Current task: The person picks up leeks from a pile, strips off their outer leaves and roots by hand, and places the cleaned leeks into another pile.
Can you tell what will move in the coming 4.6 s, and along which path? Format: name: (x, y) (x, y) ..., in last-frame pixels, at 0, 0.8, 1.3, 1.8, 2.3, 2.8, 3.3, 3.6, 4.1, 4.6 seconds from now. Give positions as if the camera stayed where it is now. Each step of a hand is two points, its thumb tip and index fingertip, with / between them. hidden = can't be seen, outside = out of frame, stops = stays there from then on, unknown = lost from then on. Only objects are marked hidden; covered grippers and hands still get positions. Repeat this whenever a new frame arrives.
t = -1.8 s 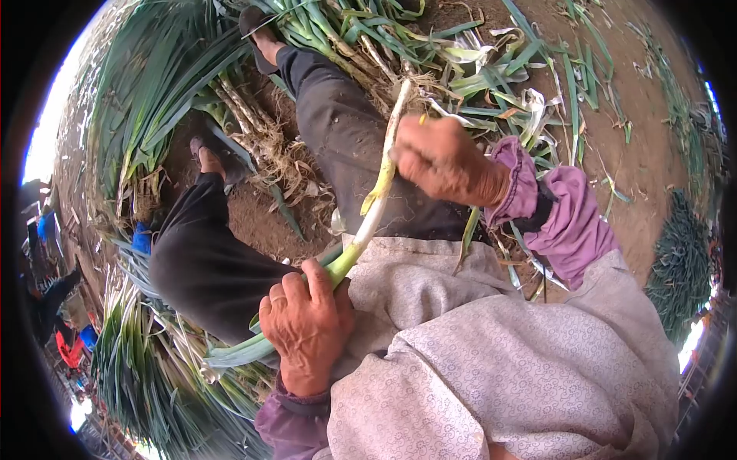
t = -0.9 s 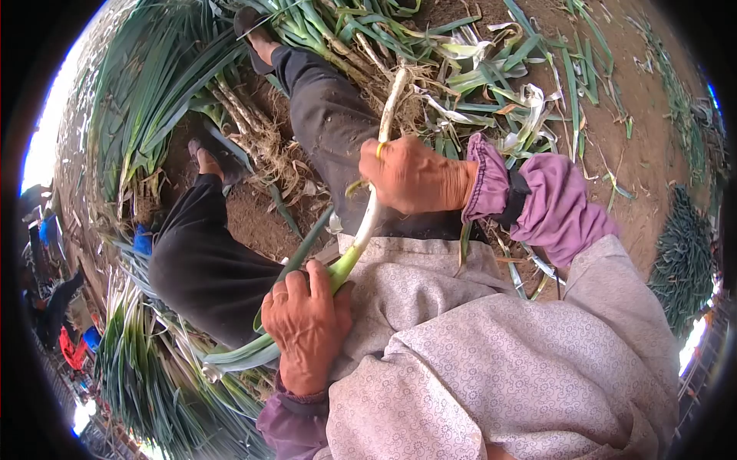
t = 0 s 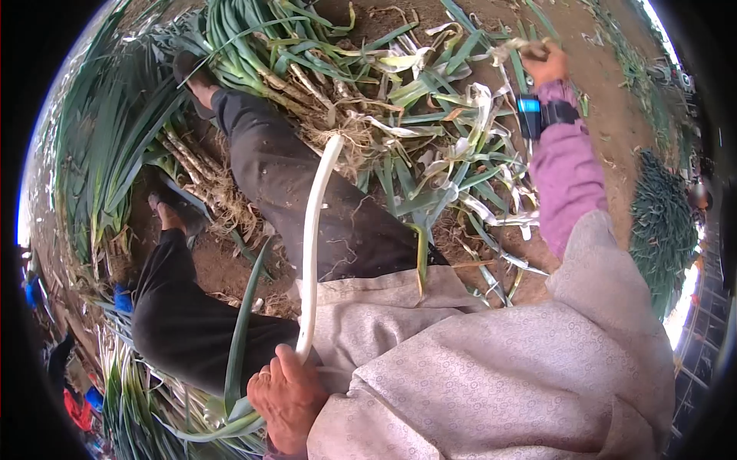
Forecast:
leek: (309, 287) (273, 281) (247, 284) (253, 281) (260, 281) (250, 273) (264, 275) (214, 298) (209, 282) (165, 316)
left hand: (304, 358)/(287, 346) (265, 340)/(252, 333) (255, 329)/(285, 336) (274, 317)/(289, 324) (278, 309)/(291, 324) (258, 304)/(281, 316) (244, 323)/(289, 346) (210, 351)/(258, 362) (209, 333)/(264, 344) (174, 352)/(235, 409)
right hand: (526, 39)/(520, 38) (298, 157)/(285, 230) (244, 226)/(269, 268) (256, 284)/(269, 287) (268, 285)/(271, 290) (255, 276)/(261, 278) (285, 251)/(293, 246) (420, 87)/(431, 110) (206, 321)/(222, 311) (177, 334)/(177, 321)

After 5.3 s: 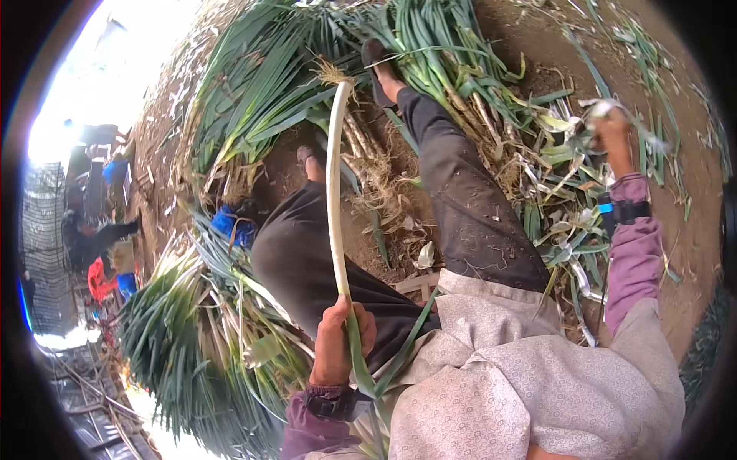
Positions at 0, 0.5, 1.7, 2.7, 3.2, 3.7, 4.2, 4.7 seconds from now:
leek: (337, 253) (375, 254) (410, 276) (430, 278) (415, 244) (410, 252) (414, 254) (390, 279)
left hand: (342, 296)/(356, 329) (376, 298)/(391, 326) (389, 336)/(378, 338) (407, 337)/(394, 337) (391, 315)/(396, 336) (378, 318)/(380, 331) (391, 321)/(382, 331) (336, 342)/(335, 342)
right hand: (597, 115)/(600, 116) (393, 249)/(408, 252) (450, 179)/(451, 219) (471, 207)/(461, 219) (479, 202)/(471, 202) (500, 191)/(498, 184) (485, 188)/(481, 174) (565, 112)/(564, 123)

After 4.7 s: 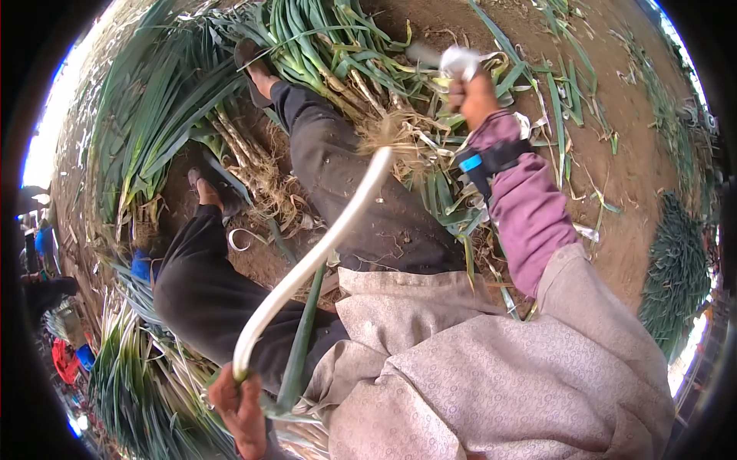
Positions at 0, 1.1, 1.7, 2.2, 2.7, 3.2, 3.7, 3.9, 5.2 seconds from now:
leek: hidden (354, 79) (368, 97) (353, 77) (389, 111) (510, 211) (441, 207) (367, 229) (281, 250)
left hand: (245, 376)/(247, 376) (270, 419)/(263, 417) (286, 395)/(282, 391) (275, 379)/(274, 378) (241, 358)/(241, 359) (406, 192)/(425, 152) (368, 239)/(354, 216) (328, 272)/(313, 259) (270, 303)/(266, 298)
right hand: (449, 65)/(449, 78) (368, 120)/(387, 117) (417, 166)/(420, 158) (375, 131)/(386, 134) (468, 216)/(474, 215) (625, 354)/(615, 344) (513, 234)/(469, 223) (372, 235)/(364, 270) (427, 177)/(424, 181)

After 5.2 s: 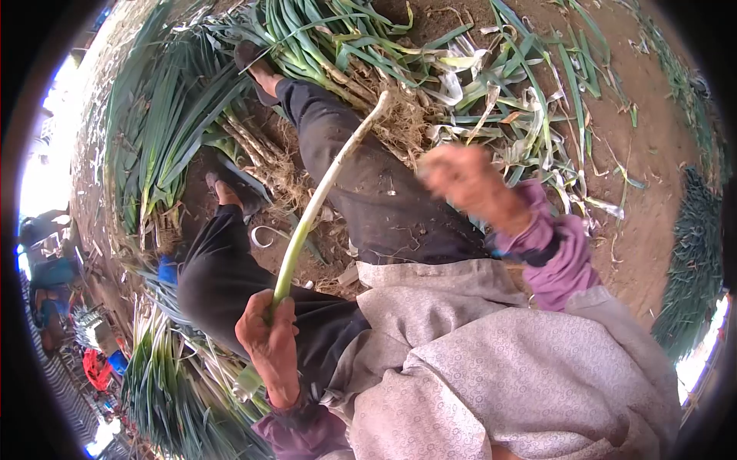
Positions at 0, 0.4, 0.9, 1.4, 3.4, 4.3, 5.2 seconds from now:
leek: (294, 251) (323, 258) (338, 238) (338, 227) (368, 254) (360, 359) hidden
left hand: (286, 303)/(283, 297) (310, 320)/(298, 316) (331, 278)/(315, 266) (326, 284)/(315, 274) (338, 326)/(323, 308) (348, 391)/(336, 394) unknown
right hand: (434, 167)/(433, 170) (344, 157)/(347, 190) (358, 168)/(359, 194) (369, 171)/(375, 175) (622, 142)/(617, 131) (517, 40)/(512, 54) unknown

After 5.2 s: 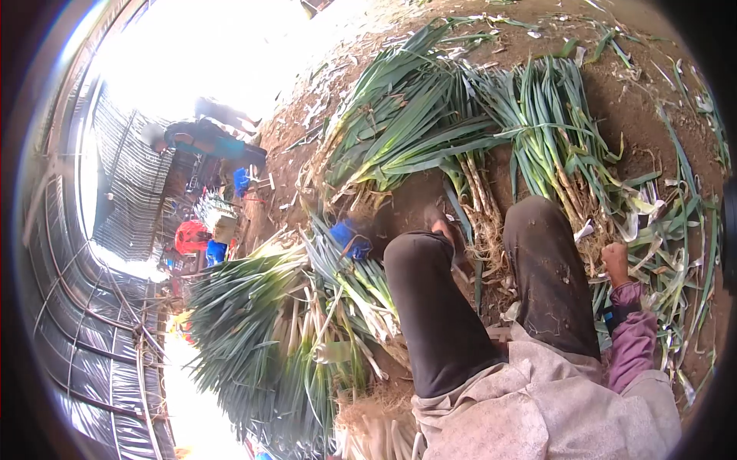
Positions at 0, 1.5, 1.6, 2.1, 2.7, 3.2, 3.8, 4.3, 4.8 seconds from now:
leek: hidden (554, 182) (556, 179) (565, 209) (571, 192) (653, 329) (683, 317) (623, 304) (595, 300)

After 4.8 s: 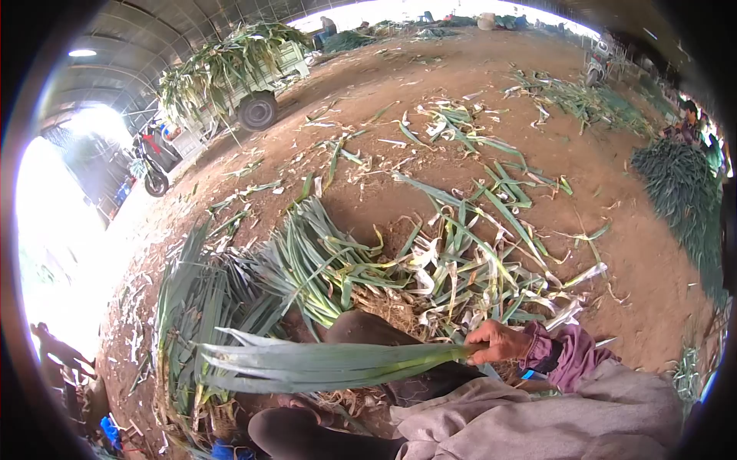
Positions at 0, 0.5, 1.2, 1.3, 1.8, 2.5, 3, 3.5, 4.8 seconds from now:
leek: (415, 359) (389, 388) (362, 381) (363, 380) (366, 375) (381, 388) (357, 402) (355, 407) (379, 398)
green leek leaf: hidden hidden hidden hidden hidden hidden (417, 381) (409, 274) (408, 285)
left hand: outside (366, 415)/(347, 396) (358, 402)/(347, 410) (356, 401)/(344, 406) (359, 400)/(345, 400) (378, 411)/(361, 400) (355, 411)/(347, 407) (348, 414)/(351, 407) (372, 399)/(382, 400)
right hand: (472, 364)/(469, 359) (430, 355)/(423, 338) (360, 389)/(359, 394) (366, 392)/(366, 396) (365, 376)/(371, 391) (367, 386)/(376, 398) (430, 311)/(429, 329) (423, 328)/(418, 334) (386, 382)/(387, 396)

